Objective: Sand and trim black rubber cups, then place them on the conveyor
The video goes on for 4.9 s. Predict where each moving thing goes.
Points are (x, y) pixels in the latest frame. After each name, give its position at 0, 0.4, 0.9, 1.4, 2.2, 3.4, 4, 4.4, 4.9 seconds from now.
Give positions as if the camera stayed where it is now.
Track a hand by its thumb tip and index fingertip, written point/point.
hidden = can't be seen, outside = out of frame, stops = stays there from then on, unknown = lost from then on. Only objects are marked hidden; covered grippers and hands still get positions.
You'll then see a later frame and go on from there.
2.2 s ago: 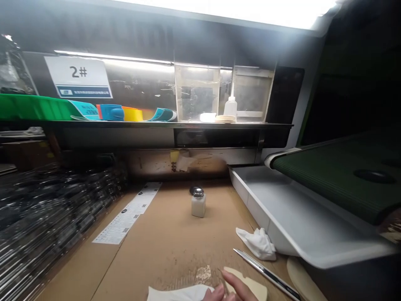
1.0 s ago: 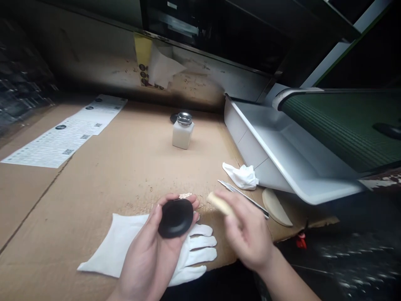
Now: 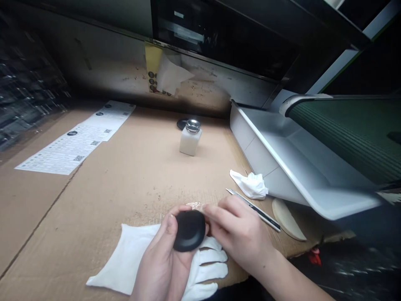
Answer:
black oval rubber cup: (189, 230) (190, 230) (188, 233) (189, 232) (188, 236) (181, 236) (179, 243) (177, 242) (189, 232)
cream half-round sanding pad: (205, 223) (204, 228) (218, 250) (197, 254) (231, 219) (179, 214) (173, 206) (177, 216) (166, 243)
left hand: (174, 214)/(188, 209) (179, 212)/(192, 208) (175, 214)/(190, 207) (171, 219)/(191, 209) (173, 217)/(192, 210) (172, 214)/(191, 207) (172, 219)/(189, 216) (165, 218)/(190, 210) (163, 217)/(196, 214)
right hand: (220, 209)/(207, 203) (209, 237)/(200, 226) (233, 261)/(224, 256) (202, 257)/(194, 254) (234, 226)/(225, 225) (190, 228)/(182, 217) (185, 217)/(179, 207) (186, 238)/(177, 226) (181, 249)/(173, 236)

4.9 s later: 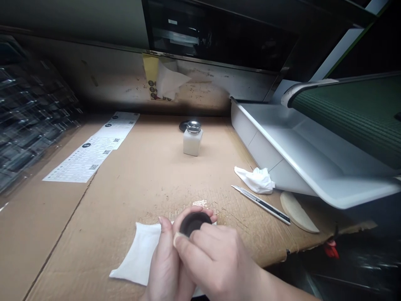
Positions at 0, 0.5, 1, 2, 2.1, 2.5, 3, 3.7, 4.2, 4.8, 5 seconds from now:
black oval rubber cup: (195, 226) (196, 232) (196, 228) (196, 227) (196, 225) (197, 223) (195, 234) (199, 231) (198, 230) (197, 234) (198, 234)
cream half-round sanding pad: (178, 240) (204, 247) (191, 249) (182, 244) (180, 235) (181, 232) (263, 223) (212, 231) (244, 201) (245, 214) (245, 214)
left hand: (170, 213)/(200, 209) (168, 212)/(201, 204) (173, 213)/(203, 210) (169, 213)/(202, 208) (170, 213)/(201, 209) (168, 215)/(200, 210) (170, 212)/(200, 207) (185, 212)/(205, 206) (181, 210)/(201, 205) stops
right hand: (188, 241)/(179, 230) (216, 251)/(205, 250) (193, 250)/(187, 243) (196, 255)/(185, 239) (186, 243)/(178, 231) (189, 241)/(183, 238) (256, 224)/(254, 214) (218, 247)/(205, 236) (251, 203)/(240, 197) (204, 214)/(205, 218) (204, 213)/(205, 217)

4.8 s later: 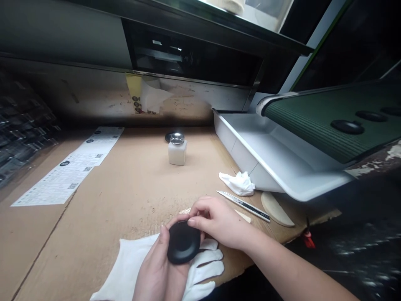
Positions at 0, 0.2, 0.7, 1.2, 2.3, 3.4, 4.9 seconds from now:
crumpled white cloth: (238, 183) (238, 183) (230, 184) (221, 180) (220, 171) (189, 144) (348, 117)
left hand: (168, 223)/(185, 214) (167, 223)/(185, 215) (168, 224)/(185, 213) (164, 224)/(186, 212) (154, 228)/(184, 214) (166, 230)/(179, 214) unknown
right hand: (190, 222)/(191, 226) (190, 221)/(191, 225) (223, 181)/(219, 179) (216, 177)/(215, 180) (221, 172)/(225, 178) (177, 132)/(177, 133) (353, 112)/(362, 115)

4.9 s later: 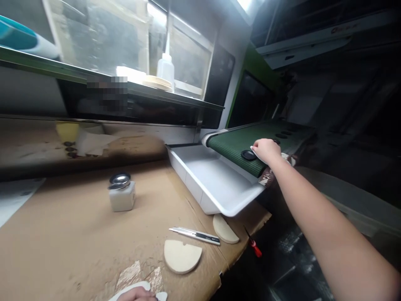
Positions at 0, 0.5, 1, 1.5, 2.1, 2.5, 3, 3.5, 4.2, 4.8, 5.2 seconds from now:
black oval rubber cup: (249, 155) (231, 179) (184, 244) outside outside outside outside outside outside outside outside
cream half-round sanding pad: (182, 256) (182, 256) (182, 256) (182, 256) (182, 256) (174, 254) (126, 287) outside outside (131, 296) outside
crumpled white cloth: (254, 149) (234, 167) (186, 210) (151, 235) (176, 220) stops

